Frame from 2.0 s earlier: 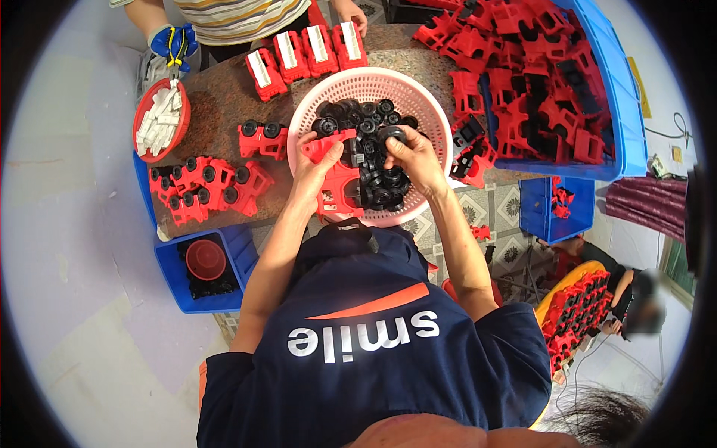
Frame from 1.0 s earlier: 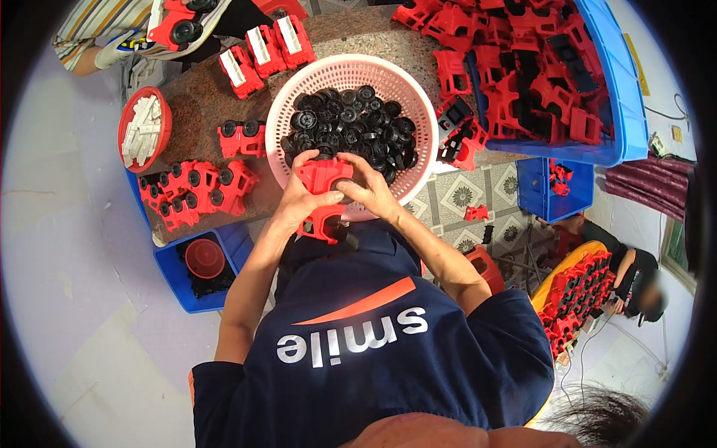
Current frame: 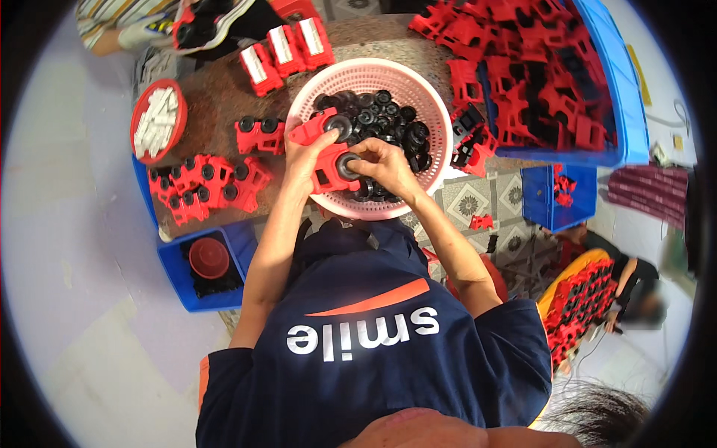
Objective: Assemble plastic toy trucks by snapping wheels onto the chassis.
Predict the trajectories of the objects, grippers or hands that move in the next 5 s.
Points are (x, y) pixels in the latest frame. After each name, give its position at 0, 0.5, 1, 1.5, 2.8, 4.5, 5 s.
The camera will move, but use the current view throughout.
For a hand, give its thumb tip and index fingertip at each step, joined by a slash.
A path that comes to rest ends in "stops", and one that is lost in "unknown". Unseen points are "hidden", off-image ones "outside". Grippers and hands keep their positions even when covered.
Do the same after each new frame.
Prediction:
red toy truck body: (326, 152) (330, 154) (335, 157) (349, 163) (337, 176) (295, 150) (312, 150)
black toy wheel: (338, 128) (340, 139) (319, 129) hidden hidden hidden hidden
black toy wheel: (348, 166) (346, 182) (319, 171) hidden hidden hidden hidden
black toy wheel: hidden hidden (406, 128) (374, 125) (356, 162) (301, 123) (326, 126)
black toy wheel: hidden hidden hidden hidden hidden (441, 230) (344, 167)
left hand: (335, 133)/(321, 116) (343, 175)/(316, 135) (304, 159)/(332, 152) (296, 151)/(338, 150) (346, 173)/(313, 151) (296, 134)/(264, 134) (320, 134)/(280, 128)
right hand: (351, 166)/(352, 156) (348, 177)/(351, 147) (407, 135)/(408, 130) (379, 121)/(371, 122) (346, 161)/(352, 147) (440, 242)/(436, 236) (346, 165)/(343, 150)

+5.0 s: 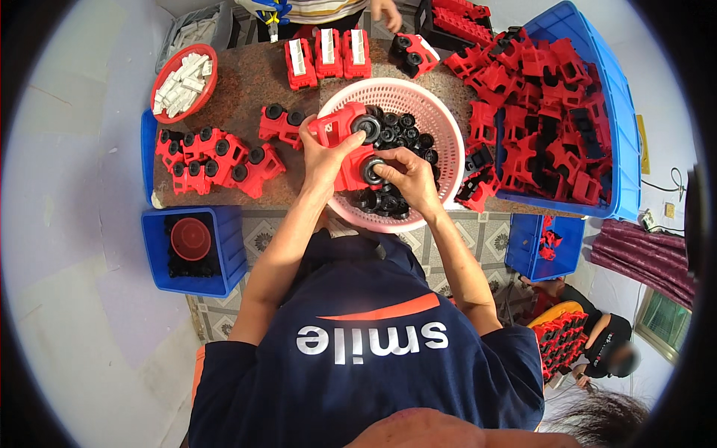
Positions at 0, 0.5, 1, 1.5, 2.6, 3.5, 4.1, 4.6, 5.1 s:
red toy truck body: (348, 146) (351, 152) (345, 162) (236, 105) (244, 109) stops
red toy truck body: (478, 160) (478, 160) (478, 160) (478, 160) (481, 160) (400, 174) (350, 172) (355, 182) (359, 193)
black toy wheel: (365, 129) (372, 137) (361, 141) (234, 88) (235, 95) stops
black toy wheel: (374, 170) (371, 177) (373, 178) (257, 99) stops
black toy wheel: hidden hidden hidden hidden hidden hidden (403, 126) (374, 172) (371, 185)
left hand: (361, 133)/(319, 118) (362, 137)/(355, 119) (370, 185)/(339, 138) (252, 99)/(225, 107) (269, 115)/(257, 111) (381, 153)/(387, 148) (343, 154)/(326, 145) (363, 173)/(336, 143) (368, 194)/(340, 157)
right hand: (376, 169)/(375, 155) (373, 176)/(377, 165) (370, 176)/(383, 137) (426, 251)/(430, 253) (467, 167)/(472, 150) (425, 182)/(419, 172) (405, 127)/(409, 115) (377, 174)/(378, 163) (372, 189)/(370, 157)

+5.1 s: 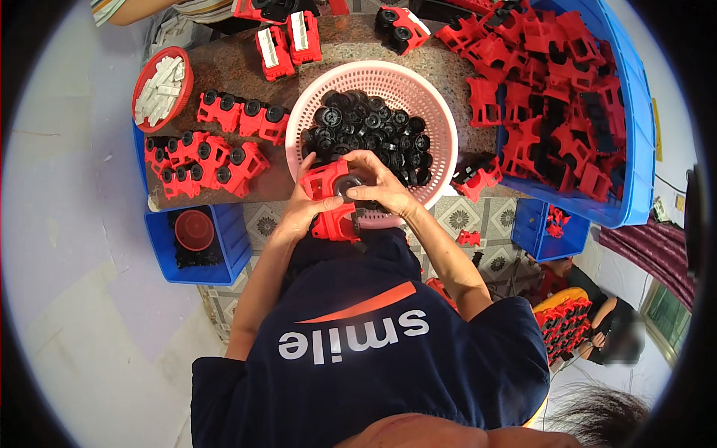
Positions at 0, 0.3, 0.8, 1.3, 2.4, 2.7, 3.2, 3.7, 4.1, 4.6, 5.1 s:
red toy truck body: (332, 202) (328, 205) (317, 202) (318, 202) (314, 157) (318, 151) (328, 158) (298, 229) (319, 186) (333, 184) (330, 213)
black toy wheel: (348, 187) (342, 190) (320, 188) (320, 186) (316, 130) (331, 122) (341, 136) hidden hidden hidden hidden
small black plastic piece: hidden hidden (371, 107) (416, 67) (461, 113) stops
black toy wheel: hidden hidden hidden hidden (413, 139) (355, 163) (349, 180) (340, 233) hidden hidden hidden
black toy wheel: hidden hidden hidden hidden hidden hidden hidden hidden (393, 143) (351, 165) (348, 202)
left hand: (342, 200)/(316, 157) (339, 202)/(313, 167) (316, 195)/(294, 171) (318, 194)/(296, 168) (313, 140)/(295, 122) (326, 133)/(285, 121) (350, 183)/(313, 133) (267, 178)/(311, 174) (302, 177)/(304, 148) (329, 174)/(324, 145) (344, 213)/(328, 161)
right hand: (348, 193)/(346, 156) (343, 195)/(337, 166) (363, 117)/(373, 109) (414, 66)/(415, 67) (409, 139)/(415, 128) (360, 165)/(359, 147) (346, 174)/(353, 143) (338, 245)/(313, 208) (387, 145)/(390, 136) (354, 166)/(355, 152) (344, 206)/(344, 170)

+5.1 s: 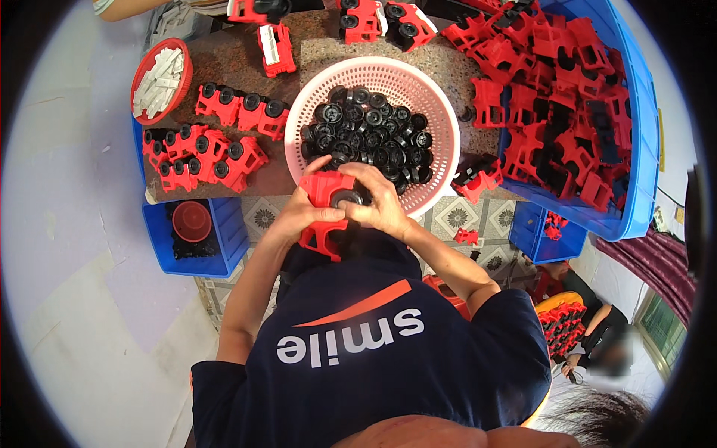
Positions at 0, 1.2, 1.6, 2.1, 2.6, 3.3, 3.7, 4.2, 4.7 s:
red toy truck body: (328, 213) (306, 159) (302, 175) (216, 133) (228, 127) stops
red toy truck body: (478, 178) (478, 178) (478, 178) (478, 178) (482, 185) (333, 171) (333, 172) (334, 201) (318, 167)
black toy wheel: (347, 202) (311, 133) (305, 151) (211, 115) (219, 108) stops
black toy wheel: hidden (333, 169) (329, 188) (235, 128) (238, 121) stops
black toy wheel: hidden hidden hidden hidden hidden (402, 114) (362, 155) (358, 188) (324, 144)
left hand: (343, 214)/(328, 159) (309, 141)/(283, 126) (320, 191)/(274, 156) (230, 129)/(197, 138) (306, 123)/(271, 96) (332, 173)/(321, 136) (346, 169)/(327, 128) (348, 193)/(333, 159) (320, 149)/(317, 137)
right hand: (343, 205)/(345, 169) (337, 171)/(331, 155) (326, 188)/(333, 149) (423, 157)/(440, 153) (459, 202)/(501, 192) (402, 121)/(405, 119) (363, 156)/(365, 142) (353, 185)/(354, 159) (378, 101)/(391, 96)

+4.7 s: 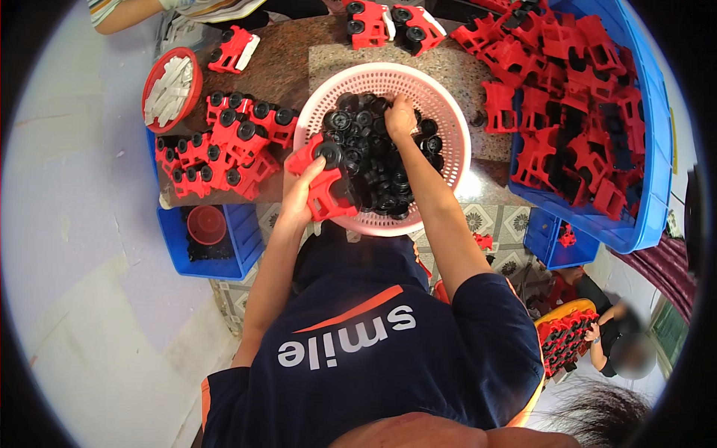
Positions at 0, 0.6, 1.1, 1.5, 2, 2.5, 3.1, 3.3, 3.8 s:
red toy truck body: (322, 179) (328, 160) (323, 175) (342, 232) (353, 191) (337, 193) (322, 208) (316, 191) (317, 168)
black toy wheel: (328, 155) (338, 135) (336, 168) hidden hidden hidden hidden hidden hidden
black toy wheel: (389, 105) (351, 174) (355, 205) hidden hidden hidden hidden hidden hidden
black toy wheel: hidden hidden hidden hidden (406, 105) (363, 178) (333, 189) (321, 167) (321, 139)
black toy wheel: hidden hidden hidden hidden hidden hidden hidden (359, 105) (341, 176)
left hand: (324, 160)/(321, 147) (329, 141)/(317, 123) (333, 201)/(300, 141) (316, 227)/(338, 184) (348, 186)/(337, 155) (335, 193)/(329, 152) (326, 195)/(310, 171) (315, 176)/(304, 160) (316, 144)/(313, 130)
right hand: (384, 106)/(397, 101) (351, 175)/(362, 158) (350, 206)/(353, 161) (366, 128)/(362, 109) (410, 105)/(410, 100) (365, 178)/(368, 166) (354, 114)/(358, 119) (359, 105)/(363, 103) (363, 187)/(351, 176)

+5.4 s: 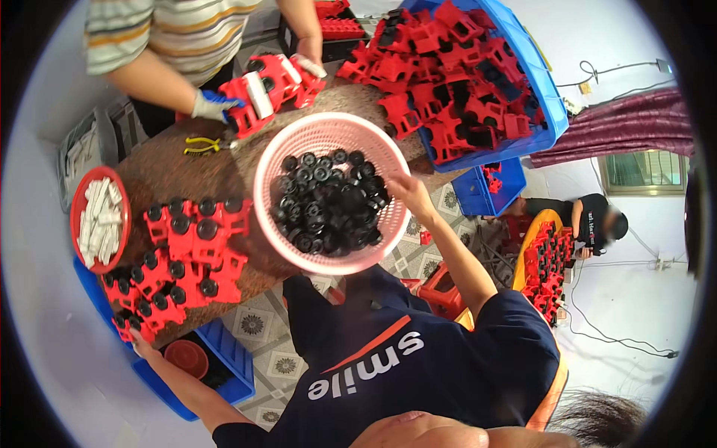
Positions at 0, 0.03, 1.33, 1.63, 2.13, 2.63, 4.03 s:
pink plastic basket of wheels: (333, 193) (338, 193) (362, 180) stops
red toy truck body: hidden hidden (387, 43) (377, 49) (372, 85) (361, 111) (347, 123)
red toy truck body: hidden hidden (436, 100) (437, 105) (436, 109) (431, 115) (422, 145)
left hand: (133, 318)/(135, 322) (132, 324)/(136, 329) (409, 52)/(386, 28) (398, 55)/(379, 32) (383, 93)/(386, 62) (379, 122)/(372, 83) (368, 81)/(366, 74)
right hand: (393, 187)/(393, 178) (395, 171)/(396, 162) (446, 107)/(449, 93) (446, 107)/(448, 95) (442, 126)/(441, 113) (436, 138)/(436, 126) (439, 161)/(441, 145)

